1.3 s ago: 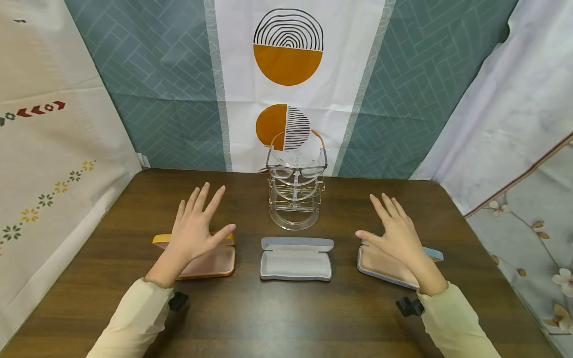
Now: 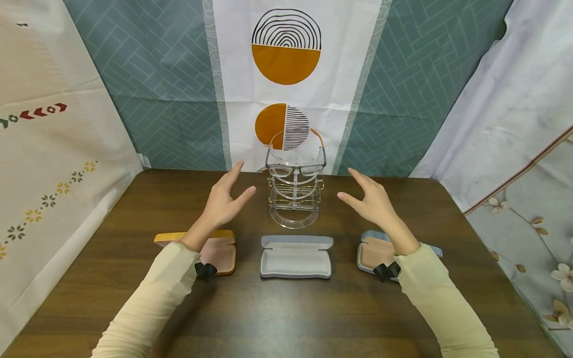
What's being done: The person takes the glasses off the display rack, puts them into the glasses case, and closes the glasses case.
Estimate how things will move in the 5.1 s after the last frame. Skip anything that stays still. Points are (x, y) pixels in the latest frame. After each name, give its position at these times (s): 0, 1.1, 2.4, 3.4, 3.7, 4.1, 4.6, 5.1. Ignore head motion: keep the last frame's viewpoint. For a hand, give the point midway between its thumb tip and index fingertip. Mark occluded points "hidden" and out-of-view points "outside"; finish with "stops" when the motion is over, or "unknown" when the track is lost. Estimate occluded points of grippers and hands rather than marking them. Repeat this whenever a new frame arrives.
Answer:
left hand: (245, 175) (256, 161) (264, 160) (264, 157) (265, 157) (262, 161) (262, 167) (262, 172)
right hand: (341, 182) (328, 164) (318, 161) (321, 157) (323, 157) (322, 160) (323, 165) (326, 169)

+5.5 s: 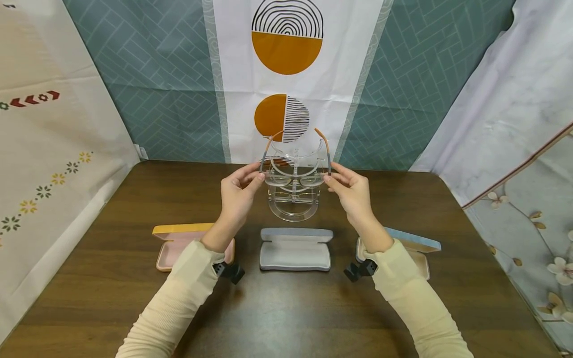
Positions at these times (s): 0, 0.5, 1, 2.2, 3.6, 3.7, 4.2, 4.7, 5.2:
gray-framed glasses with orange temples: (295, 177) (295, 184) (296, 193) (296, 213) (297, 218) stops
left hand: (259, 169) (259, 176) (258, 184) (257, 202) (260, 209) (260, 209) (261, 211) (263, 212) (264, 215)
right hand: (326, 169) (326, 175) (328, 181) (329, 200) (330, 206) stops

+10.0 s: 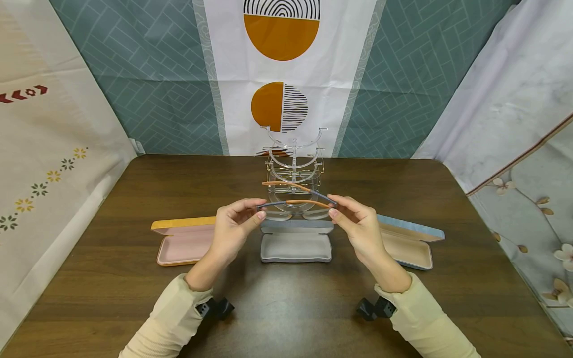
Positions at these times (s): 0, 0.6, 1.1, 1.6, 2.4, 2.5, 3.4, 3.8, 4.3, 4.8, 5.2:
gray-framed glasses with orange temples: (297, 207) (298, 206) (297, 206) (297, 208) (294, 215) (294, 216) (294, 219) (293, 219) (292, 218) (287, 218) (282, 220)
left hand: (263, 209) (263, 208) (260, 205) (260, 208) (259, 214) (258, 214) (260, 223) (261, 225) (259, 226) (253, 225) (248, 227)
right hand: (327, 204) (326, 205) (326, 207) (325, 208) (322, 213) (321, 214) (322, 218) (321, 218) (321, 218) (313, 226) (307, 229)

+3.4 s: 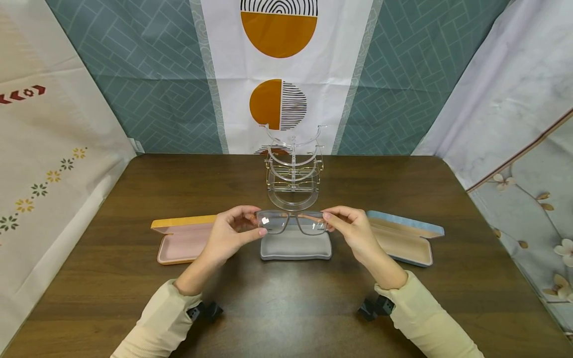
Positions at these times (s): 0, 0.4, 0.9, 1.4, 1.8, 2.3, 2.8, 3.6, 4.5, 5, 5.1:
gray-framed glasses with orange temples: (293, 217) (292, 217) (291, 216) (286, 216) (281, 218) (273, 223) (264, 228) (250, 230) (238, 232) (230, 234) (227, 235)
left hand: (259, 221) (260, 224) (258, 224) (252, 224) (247, 226) (239, 230) (231, 236) (220, 238) (208, 242) (199, 245) (197, 245)
right hand: (321, 215) (320, 216) (320, 216) (312, 223) (306, 227) (297, 230) (286, 236) (274, 238) (263, 237) (257, 237) (255, 238)

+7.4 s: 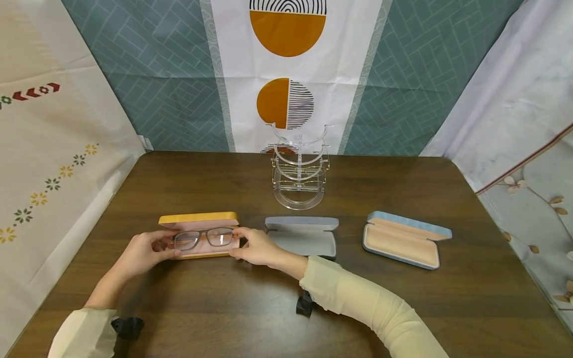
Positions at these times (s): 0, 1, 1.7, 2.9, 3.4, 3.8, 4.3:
left hand: (175, 244) (176, 244) (159, 233) (169, 214) (170, 217) (170, 220) (170, 223)
right hand: (227, 243) (229, 246) (232, 225) (225, 214) (222, 219) stops

